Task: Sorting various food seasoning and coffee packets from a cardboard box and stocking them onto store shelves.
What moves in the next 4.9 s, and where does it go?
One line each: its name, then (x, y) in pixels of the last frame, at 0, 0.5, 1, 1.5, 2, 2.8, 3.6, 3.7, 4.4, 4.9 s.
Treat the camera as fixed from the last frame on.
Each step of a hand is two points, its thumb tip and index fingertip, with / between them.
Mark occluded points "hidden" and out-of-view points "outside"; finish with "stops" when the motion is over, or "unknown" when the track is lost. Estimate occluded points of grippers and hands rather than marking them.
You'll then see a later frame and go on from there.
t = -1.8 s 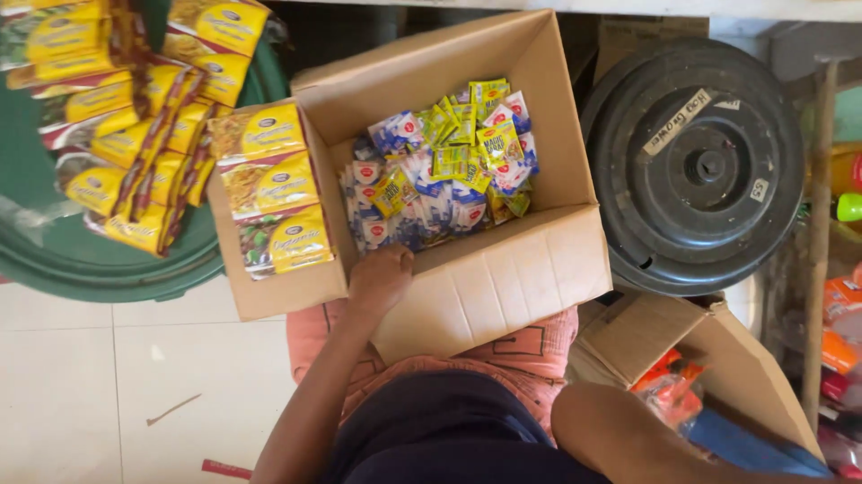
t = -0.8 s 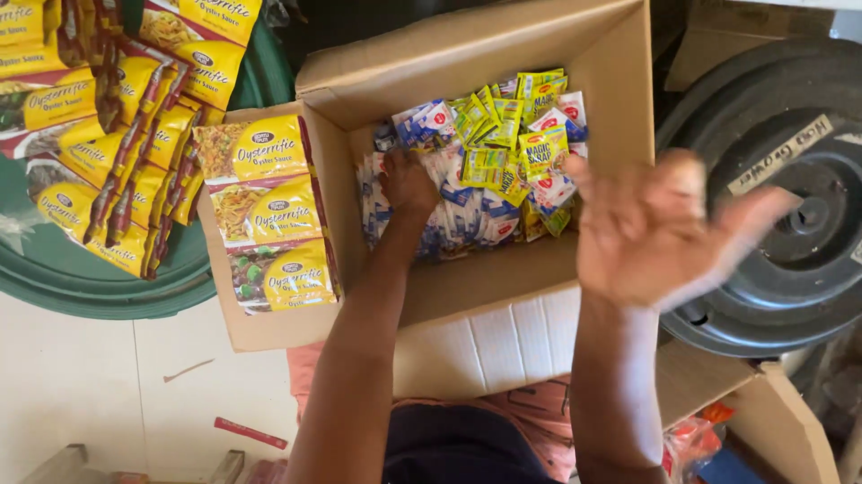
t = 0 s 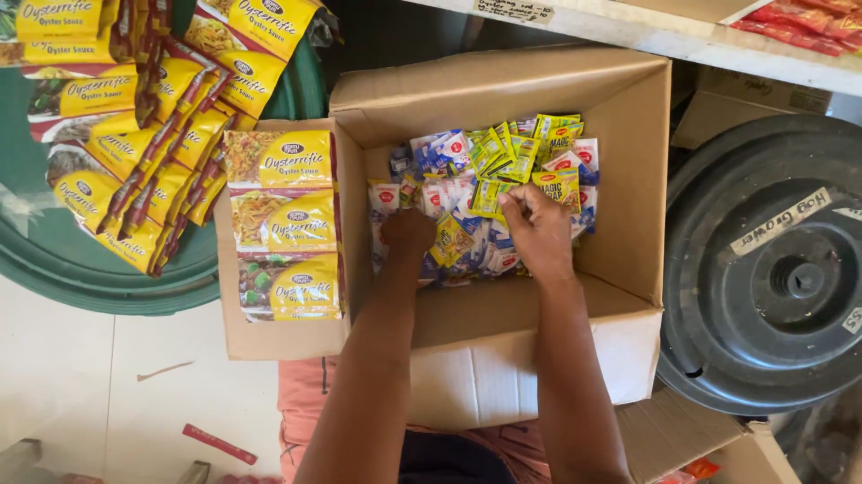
small yellow seasoning cube sachet: hidden hidden hidden hidden hidden (457, 173) (500, 147) (499, 144) (529, 86) outside
left hand: (410, 201)/(403, 197) (407, 174)/(389, 158) (439, 154)/(423, 137) (455, 137)/(443, 125) (429, 175)/(425, 171) (449, 196)/(462, 172) (491, 162)/(506, 136) (503, 155)/(505, 136) (531, 77)/(528, 74) outside
right hand: (502, 196)/(507, 203) (496, 201)/(503, 206) (491, 209)/(498, 208) (491, 208)/(493, 206) (491, 211)/(496, 207) (494, 190)/(497, 184) (536, 175)/(532, 157) (530, 173)/(529, 156) (569, 109)/(561, 108) outside

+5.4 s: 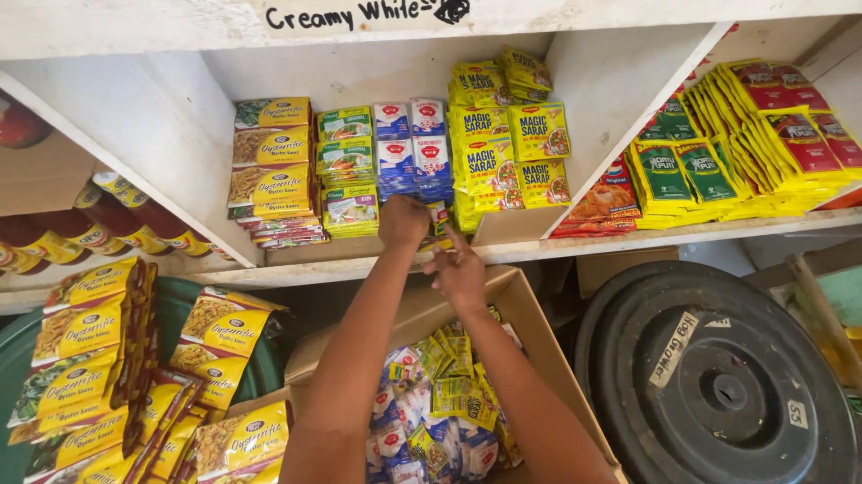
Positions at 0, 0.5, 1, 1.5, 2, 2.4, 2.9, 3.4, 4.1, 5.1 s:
small yellow seasoning cube sachet: (438, 218) (438, 219) (438, 219) (438, 220) (415, 212) stops
small yellow seasoning cube sachet: hidden hidden hidden hidden hidden hidden hidden hidden (381, 355) (386, 332)
left hand: (421, 207)/(421, 209) (422, 216)/(420, 215) (425, 214)/(418, 213) (423, 217)/(417, 215) (400, 290)/(396, 289) (372, 357)/(368, 362) (384, 362)/(371, 369) (388, 353)/(374, 360) (380, 360)/(373, 354) (382, 344)/(378, 339)
right hand: (437, 248)/(445, 226) (432, 257)/(442, 230) (441, 261)/(450, 233) (447, 261)/(452, 236) (432, 324)/(431, 307) (418, 400)/(418, 390) (406, 402)/(409, 392) (400, 410)/(406, 405) (404, 360)/(402, 347) (405, 339)/(402, 342)

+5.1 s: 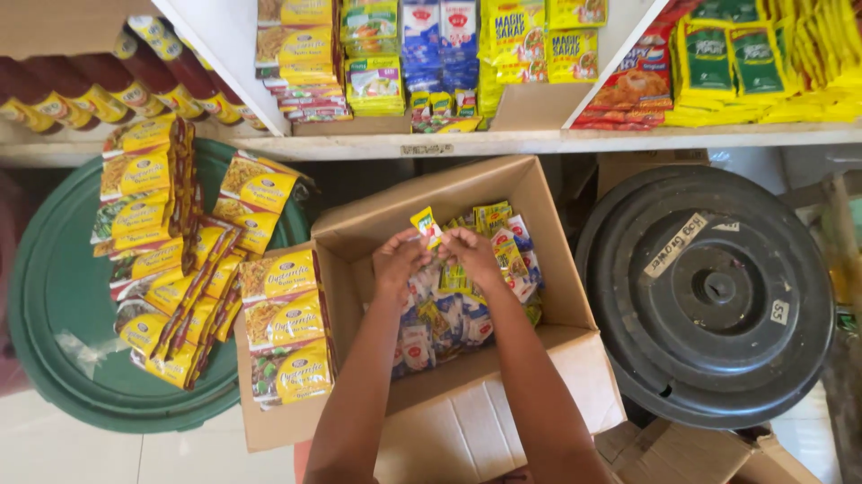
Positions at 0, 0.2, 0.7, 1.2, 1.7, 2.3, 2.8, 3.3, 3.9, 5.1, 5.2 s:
small yellow seasoning cube sachet: (427, 227) (429, 221) (469, 102) (474, 95) (480, 103) (483, 109) (466, 109) stops
left hand: (423, 238)/(419, 234) (425, 229)/(421, 225) (464, 102)/(459, 99) (471, 94)/(462, 101) (470, 98)/(465, 105) (466, 91)/(462, 87) (454, 88)/(450, 91) (413, 248)/(414, 249) (406, 278)/(386, 273) (435, 252)/(435, 250) (437, 260)/(433, 254)
right hand: (445, 236)/(441, 239) (446, 232)/(443, 236) (487, 112)/(482, 115) (487, 119)/(485, 111) (485, 119)/(483, 111) (487, 124)/(486, 115) (495, 201)/(491, 191) (450, 278)/(447, 271) (446, 278)/(446, 269) (457, 251)/(459, 244) (458, 260)/(463, 252)

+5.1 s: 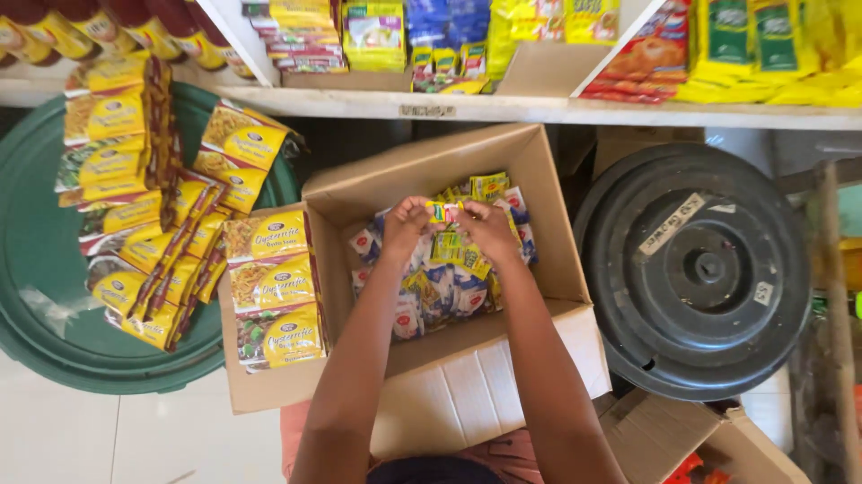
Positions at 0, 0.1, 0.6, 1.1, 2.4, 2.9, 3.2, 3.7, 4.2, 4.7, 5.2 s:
small yellow seasoning cube sachet: (443, 212) (446, 216) (422, 293) (409, 235) (494, 28) (490, 29) (488, 27) hidden hidden hidden hidden
left hand: (432, 208)/(432, 205) (434, 214)/(431, 208) (438, 290)/(435, 276) (408, 244)/(402, 238) (476, 22)/(468, 22) (486, 37)/(469, 30) (474, 32)/(463, 26) (420, 114)/(420, 109) (419, 214)/(420, 209) (419, 268)/(419, 249) (400, 220)/(394, 223)
right hand: (455, 208)/(457, 201) (456, 216)/(461, 209) (443, 282)/(443, 271) (435, 243)/(432, 241) (480, 122)/(477, 127) (475, 137)/(472, 142) (484, 144)/(481, 148) (482, 213)/(485, 195) (472, 210)/(477, 201) stops

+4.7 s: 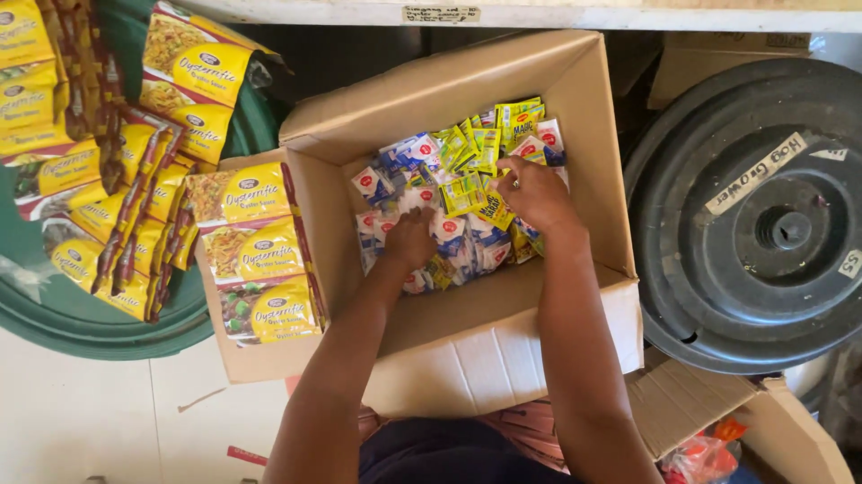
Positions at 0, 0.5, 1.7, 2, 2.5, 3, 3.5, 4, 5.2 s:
small yellow and green Knorr cube sachet: hidden hidden (453, 193) (445, 231) (420, 226) (450, 113) outside outside outside
left hand: (430, 238)/(430, 214) (409, 178)/(401, 180) (453, 220)/(449, 197) (437, 277)/(431, 272) (375, 271)/(381, 267) (441, 148)/(432, 138) outside outside outside
right hand: (492, 184)/(501, 168) (492, 187)/(502, 170) (476, 202)/(471, 200) (473, 248)/(469, 244) (437, 275)/(432, 277) (473, 169)/(465, 172) (560, 2)/(543, 10) (531, 24)/(525, 14) (512, 59)/(528, 14)

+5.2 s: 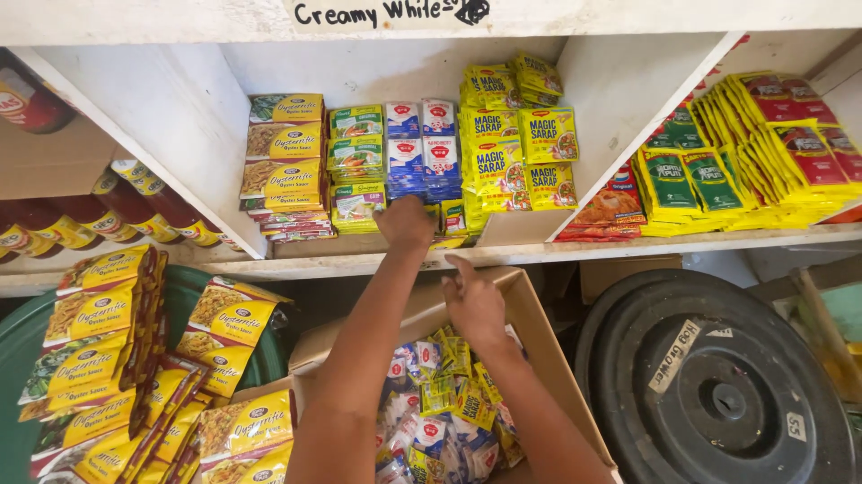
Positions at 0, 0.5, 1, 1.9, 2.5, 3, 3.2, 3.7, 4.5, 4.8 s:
small yellow and green Knorr cube sachet: hidden hidden hidden hidden hidden hidden hidden hidden (393, 368) (421, 426)
left hand: (430, 218)/(418, 215) (424, 215)/(419, 214) (414, 207)/(405, 203) (375, 394)/(382, 390) (379, 391)/(382, 383) (377, 396)/(375, 386) (372, 394)/(366, 386) (368, 393)/(366, 385) (395, 377)/(384, 370) (421, 440)/(400, 410)
right hand: (446, 282)/(449, 256) (477, 338)/(474, 322) (487, 357)/(483, 340) (461, 400)/(461, 388) (461, 394)/(460, 380) (457, 394)/(457, 380) (455, 396)/(455, 381) (454, 402)/(454, 387) (452, 388)/(447, 372) (453, 437)/(449, 421)

